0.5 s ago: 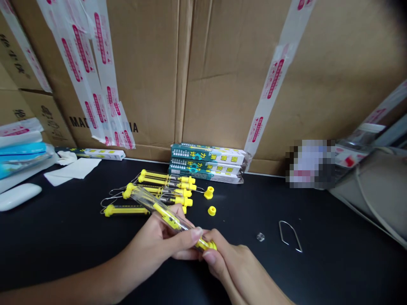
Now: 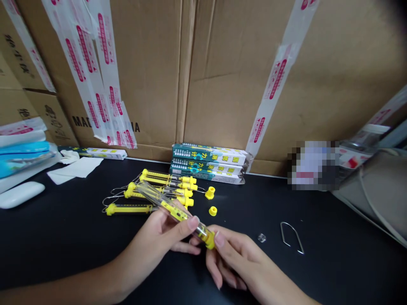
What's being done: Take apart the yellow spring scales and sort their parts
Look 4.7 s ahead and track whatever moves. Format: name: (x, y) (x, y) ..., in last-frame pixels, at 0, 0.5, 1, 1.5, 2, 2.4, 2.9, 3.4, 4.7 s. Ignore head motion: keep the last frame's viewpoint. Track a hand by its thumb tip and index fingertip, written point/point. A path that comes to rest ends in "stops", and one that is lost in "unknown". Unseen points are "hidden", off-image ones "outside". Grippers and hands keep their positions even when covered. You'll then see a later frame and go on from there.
clear plastic scale tube: (172, 210) (168, 214) (173, 209) (178, 208) (176, 208) (177, 207) (182, 198) (259, 192) (233, 227)
yellow rod with metal spring: (207, 237) (208, 238) (206, 243) (202, 245) (201, 244) (199, 242) (203, 233) (208, 238) (198, 228)
flat yellow spring anchor: (173, 211) (168, 214) (171, 208) (173, 202) (173, 204) (174, 202) (183, 198) (257, 194) (252, 227)
yellow ring end cap: (211, 241) (212, 242) (213, 246) (208, 250) (205, 248) (203, 246) (205, 237) (221, 227) (181, 229)
left hand: (203, 217)/(192, 221) (209, 233)/(198, 229) (205, 225)/(209, 227) (205, 223)/(197, 229) (202, 218)/(192, 232) (204, 214)/(191, 229) (208, 241)/(205, 218) (216, 257)/(217, 233) (194, 227)/(187, 221)
right hand: (208, 228)/(200, 256) (211, 227)/(198, 229) (205, 243)/(192, 260) (196, 250)/(183, 250) (195, 244)/(201, 276) (192, 244)/(196, 266) (204, 235)/(194, 264) (228, 226)/(210, 217) (239, 231)/(247, 222)

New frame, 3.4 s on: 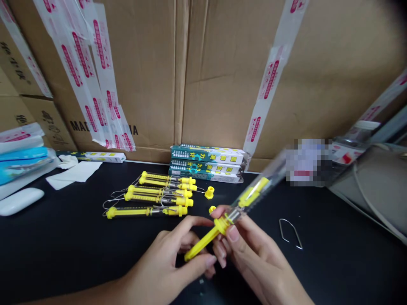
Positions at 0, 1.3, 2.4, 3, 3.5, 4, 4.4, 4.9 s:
clear plastic scale tube: hidden (237, 226) (209, 254) (228, 237) (258, 194) (274, 184) (272, 180) (258, 170)
yellow rod with metal spring: (209, 237) (198, 228) (197, 245) (204, 230) (206, 220) (204, 218) (203, 218) (205, 222)
flat yellow spring anchor: (254, 192) (251, 225) hidden (251, 245) (248, 199) (230, 211) (226, 212) (229, 220)
yellow ring end cap: (221, 225) (182, 229) hidden (176, 222) (183, 232) (180, 228) stops
left hand: (217, 256)/(217, 232) (194, 227)/(187, 221) (180, 224)/(184, 247) (184, 202)/(170, 229) (190, 225)/(193, 239) (183, 220)/(185, 238) (184, 218)/(185, 236) (184, 220)/(185, 240)
right hand: (227, 224)/(210, 217) (238, 229)/(246, 220) unknown

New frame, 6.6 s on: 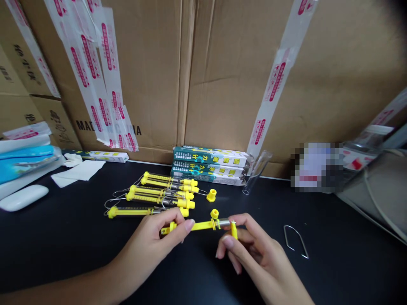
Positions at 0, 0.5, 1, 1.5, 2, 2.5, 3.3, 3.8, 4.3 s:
yellow rod with metal spring: (200, 226) (218, 228) (184, 208) (186, 223) (180, 221) (186, 228) (184, 224) (184, 222) (188, 223)
flat yellow spring anchor: (234, 231) (252, 242) (162, 180) hidden hidden hidden hidden hidden hidden
yellow ring end cap: (173, 228) (188, 238) (195, 239) (189, 225) (182, 225) (190, 244) (189, 238) stops
small metal hook: hidden hidden (191, 251) (205, 256) (202, 251) (192, 276) (190, 272) (242, 205) (238, 231)
left hand: (194, 220)/(178, 241) (201, 239)/(205, 257) (198, 227)/(203, 235) (194, 214)/(196, 226) (199, 237)/(188, 222) (213, 255)/(197, 242) (211, 243)/(199, 236) (207, 240)/(195, 235) (204, 231)/(204, 239)
right hand: (221, 231)/(221, 231) (245, 216)/(228, 212) (192, 271)/(189, 235) (199, 255)/(199, 262) (204, 244)/(206, 263) (197, 261)/(202, 287) (193, 264)/(201, 284) (249, 202)/(249, 207) (240, 221)/(238, 225)

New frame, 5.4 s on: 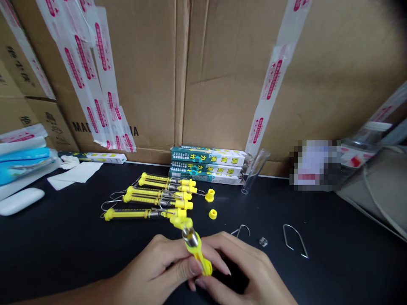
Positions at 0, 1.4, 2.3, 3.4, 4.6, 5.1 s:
yellow rod with metal spring: (198, 255) (192, 240) (186, 253) hidden (182, 260) (191, 255)
flat yellow spring anchor: (180, 223) hidden (214, 250) (212, 252) (217, 256) (212, 252)
yellow ring end cap: (207, 268) (232, 203) stops
left hand: (208, 259)/(229, 274) (203, 237)/(206, 234) (207, 247)/(202, 266) (201, 241)/(190, 280) (209, 248)/(195, 279) (209, 254)/(200, 281)
right hand: (200, 276)/(195, 263) (237, 204)/(230, 193) (210, 258)/(203, 239) (206, 254)/(201, 250) (208, 260)/(196, 255) (205, 249)/(211, 267)

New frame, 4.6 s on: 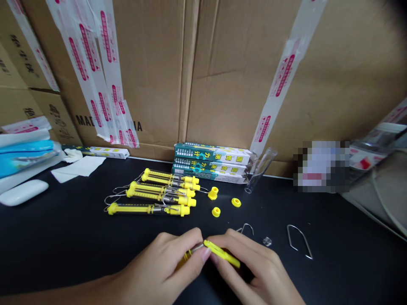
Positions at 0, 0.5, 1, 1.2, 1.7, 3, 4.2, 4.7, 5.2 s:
yellow rod with metal spring: (186, 256) (195, 252) (191, 249) hidden hidden (182, 264) (247, 186) (231, 187) (226, 182)
flat yellow spring anchor: (221, 253) (218, 250) (214, 250) (216, 257) (215, 263) (253, 204) (258, 204) stops
left hand: (214, 245)/(199, 275) (214, 251)/(204, 278) (212, 244)/(211, 270) (213, 246)/(205, 274) (205, 252)/(198, 289) (195, 216)/(186, 229) (201, 221)/(189, 229) (203, 226)/(191, 233) (191, 247)/(202, 252)
right hand: (212, 257)/(199, 252) (210, 246)/(215, 264) (213, 243)/(212, 264) (208, 254)/(219, 287) (211, 252)/(215, 291) (251, 194)/(252, 196) (255, 187)/(249, 184) (244, 186)/(233, 180) (239, 194)/(224, 182)

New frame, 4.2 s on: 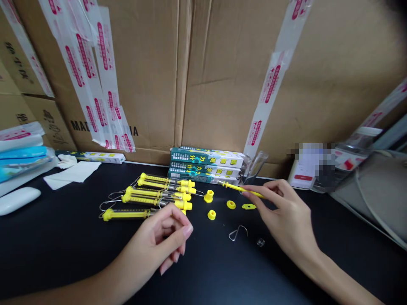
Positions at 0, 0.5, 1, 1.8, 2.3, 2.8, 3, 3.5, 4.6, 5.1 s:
yellow rod with metal spring: (240, 189) (226, 190) (221, 185) stops
assembled yellow spring scale: hidden hidden hidden (146, 217) (161, 241) (167, 232) (166, 238) (169, 240) (168, 238) (172, 242)
left hand: (197, 224)/(185, 233) (199, 229)/(187, 237) (187, 251)/(198, 256) (168, 218)/(169, 216) (188, 249)/(188, 242) (182, 241)/(185, 228) (179, 247)/(185, 233) (179, 249)/(186, 233) (179, 248)/(188, 233) (180, 249)/(188, 237)
right hand: (248, 189)/(243, 187) (238, 189)/(227, 183) (233, 197)/(219, 185) (217, 249)/(196, 251) (200, 252)/(191, 237) (210, 232)/(206, 237) (211, 240)/(219, 254) (210, 254)/(213, 245) unknown

